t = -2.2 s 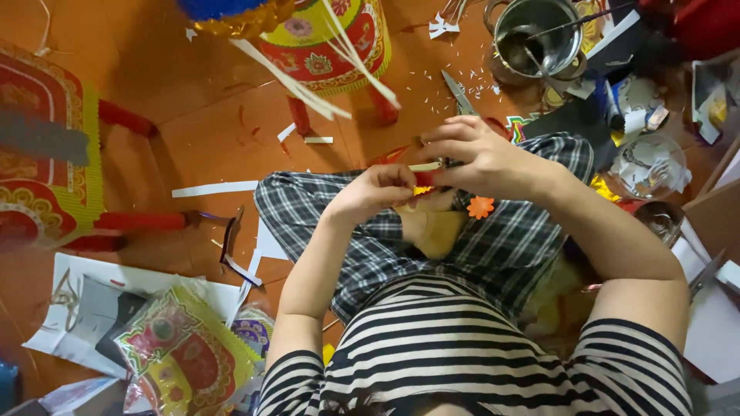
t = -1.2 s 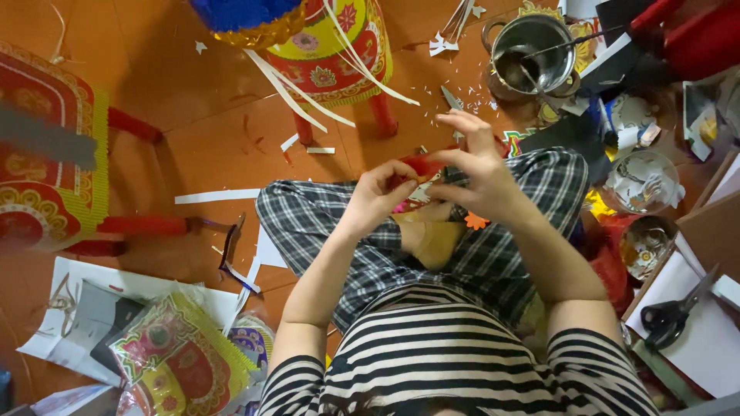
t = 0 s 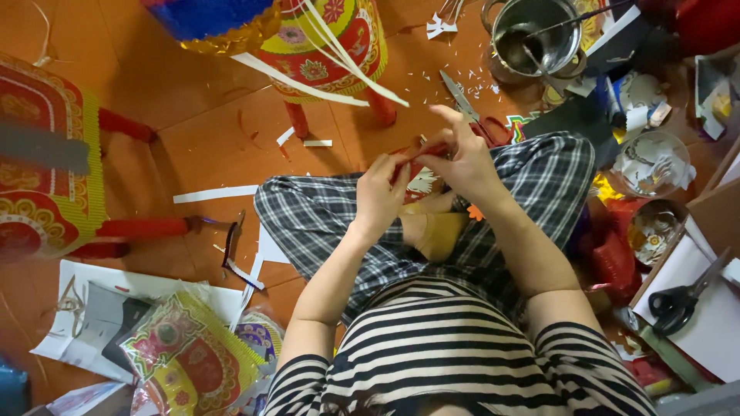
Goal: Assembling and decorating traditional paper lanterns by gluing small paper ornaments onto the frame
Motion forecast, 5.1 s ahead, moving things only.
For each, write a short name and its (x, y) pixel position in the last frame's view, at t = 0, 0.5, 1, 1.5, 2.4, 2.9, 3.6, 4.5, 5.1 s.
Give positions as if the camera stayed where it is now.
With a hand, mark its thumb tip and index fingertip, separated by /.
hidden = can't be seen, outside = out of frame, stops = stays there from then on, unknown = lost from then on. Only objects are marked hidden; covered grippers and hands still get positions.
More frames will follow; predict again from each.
red paper ear: (416, 156) (414, 157) (411, 159) (408, 159) (395, 148) (385, 146) (378, 144) (400, 85) (425, 40)
red paper ear: (425, 151) (424, 153) (416, 158) (414, 158) (401, 149) (393, 156) (387, 151) (405, 88) (432, 45)
thin glue brush: (540, 67) (540, 67) (540, 67) (540, 67) (547, 57) (549, 53) hidden (549, 57) (495, 108)
left hand: (409, 167)/(411, 161) (407, 166)/(408, 162) (395, 172)/(403, 150) (395, 179)/(394, 149) (395, 183)/(412, 163) (388, 164)/(382, 161) (378, 166)/(373, 166) (413, 109)/(408, 97) (433, 63)/(435, 60)
right hand: (421, 163)/(432, 107) (417, 167)/(437, 103) (438, 148)/(445, 102) (397, 191)/(385, 177) (412, 137)/(417, 103) (565, 72)/(564, 75) (557, 62)/(561, 68) (573, 76)/(561, 63) (537, 135)/(518, 120)

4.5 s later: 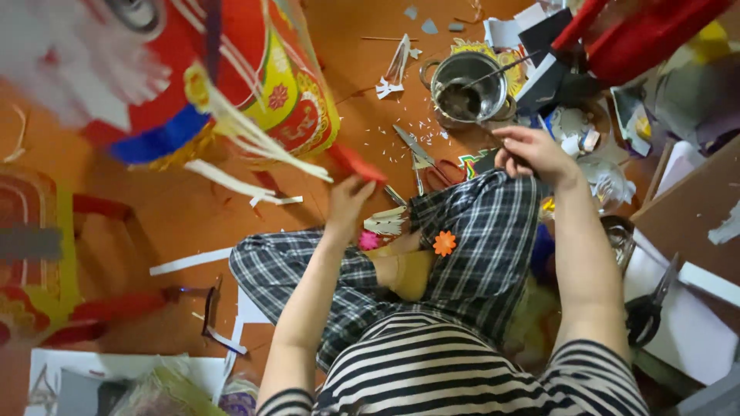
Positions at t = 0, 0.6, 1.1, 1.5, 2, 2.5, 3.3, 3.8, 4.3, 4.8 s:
red paper ear: (358, 165) (370, 134) (373, 140) (367, 145) (370, 139) (385, 163) outside hidden outside outside
red paper ear: (363, 168) (377, 136) (377, 138) (376, 145) (378, 139) (399, 160) outside outside outside outside
thin glue brush: (483, 127) (441, 185) (441, 171) (443, 182) (482, 122) (473, 129) hidden hidden hidden hidden
left hand: (373, 185)/(368, 174) (379, 151)/(382, 147) (377, 153)/(380, 151) (368, 163)/(374, 169) (372, 163)/(380, 169) (390, 194)/(388, 194) (65, 194)/outside unknown
right hand: (507, 141)/(495, 130) (484, 199)/(465, 188) (486, 198)/(470, 184) (485, 197)/(471, 188) (509, 147)/(504, 138) (406, 189)/(400, 182) outside outside outside outside

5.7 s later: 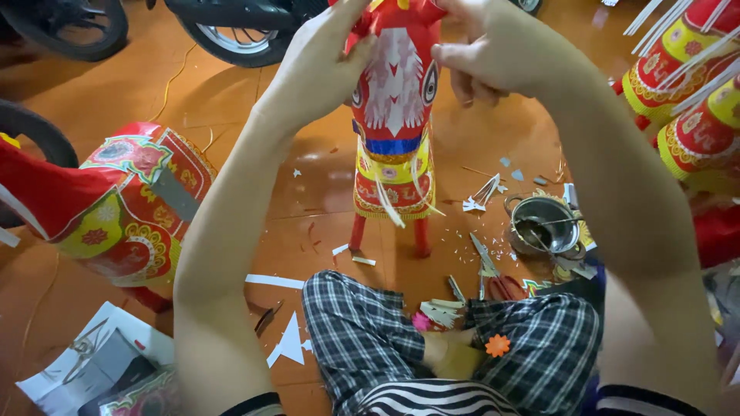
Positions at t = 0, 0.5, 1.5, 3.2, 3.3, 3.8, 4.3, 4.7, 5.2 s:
red paper ear: (434, 9) (450, 9) hidden hidden hidden hidden hidden hidden hidden
pink paper flower: (421, 320) (421, 320) (421, 320) (421, 320) (421, 320) (416, 334) (413, 342) (440, 305) (434, 300)
left hand: (364, 44)/outside (375, 45)/(386, 12) (387, 56)/(380, 26) (408, 274)/(409, 269) (414, 284)/(414, 279) (406, 330)/(408, 326) (408, 334)/(409, 326) (407, 336)/(416, 326) (436, 306)/(427, 297)
right hand: (451, 57)/(418, 25) (469, 63)/(447, 43) (453, 50)/(434, 40) unknown

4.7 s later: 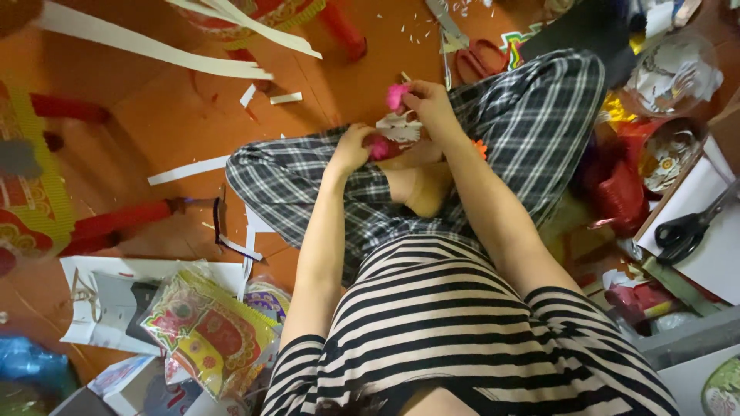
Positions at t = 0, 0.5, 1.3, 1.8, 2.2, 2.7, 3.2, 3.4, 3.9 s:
thin glue brush: hidden outside outside (545, 11) (419, 117) (413, 99) (416, 117) (422, 94) outside
pink paper flower: (398, 96) (387, 93) (367, 118) (355, 96) (358, 77) (361, 77) (363, 68) (363, 63) (386, 61)
left hand: (370, 146)/(377, 129) (389, 105)/(376, 95) (367, 122)/(363, 111) (354, 101)/(349, 87) (357, 85)/(350, 67) (348, 84)/(351, 67) (350, 79)/(353, 61) (349, 76)/(351, 59) (364, 72)/(368, 50)
right hand: (403, 99)/(398, 95) (406, 100)/(393, 87) outside (587, 64)/(564, 51) (466, 139)/(454, 126) (460, 126)/(453, 116) (460, 136)/(446, 124) (468, 131)/(455, 121) (578, 3)/outside

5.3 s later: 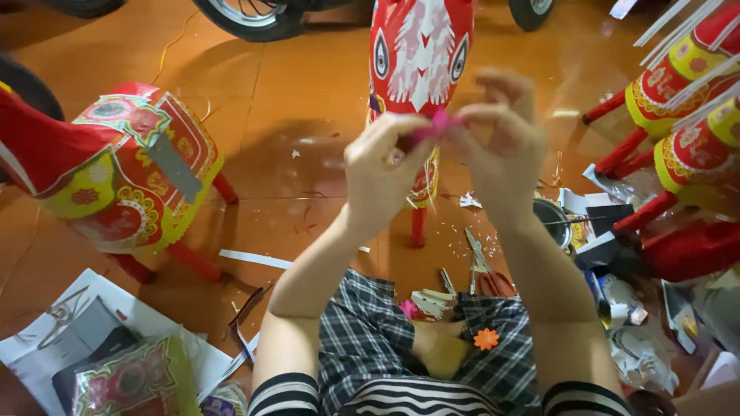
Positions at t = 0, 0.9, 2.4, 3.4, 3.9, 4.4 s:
pink paper flower: (438, 125) (429, 22) (326, 45) hidden hidden hidden
paper horse with decorated face: (414, 98) (414, 98) (372, 140) (479, 98) (515, 105) (485, 148)
left hand: (439, 139)/(432, 125) (428, 7)/outside (351, 220)/(345, 206) (405, 271)/(399, 273) (406, 269)/(403, 272) (415, 268)/(410, 269)
right hand: (441, 127)/(453, 120) outside (413, 226)/(407, 215) (458, 152)/(464, 145) (494, 120)/(505, 119) (407, 225)/(406, 223)

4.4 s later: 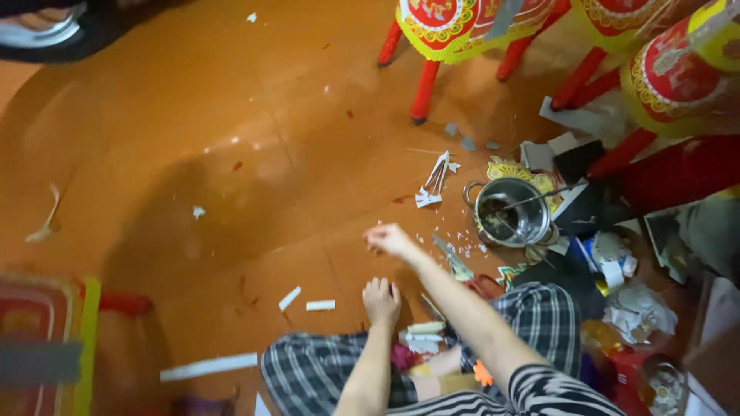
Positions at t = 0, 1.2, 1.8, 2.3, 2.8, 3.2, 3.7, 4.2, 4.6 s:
thin glue brush: (504, 215) (504, 215) (504, 215) (504, 215) (523, 249) (524, 241) (522, 249) (529, 258) (456, 286)
paper horse with plain red head: (44, 347) (71, 401) (312, 260) (330, 294) (380, 334) (380, 334) (380, 334) (380, 334) (346, 338)
left hand: (394, 282)/(389, 285) (218, 328)/(209, 329) (391, 280)/(374, 276) (399, 280)/(382, 278) (362, 321)/(354, 317) (351, 304)/(348, 303) (361, 307)/(341, 292) (334, 367)/(293, 327) (351, 405)/(252, 304)
right hand: (369, 235)/(367, 230) (424, 307)/(418, 303) (439, 301)/(434, 292) (485, 276)/(492, 256) (537, 256)/(530, 247) (542, 242)/(545, 243) (527, 263)/(518, 258) (551, 286)/(545, 272) (498, 284)/(497, 275)

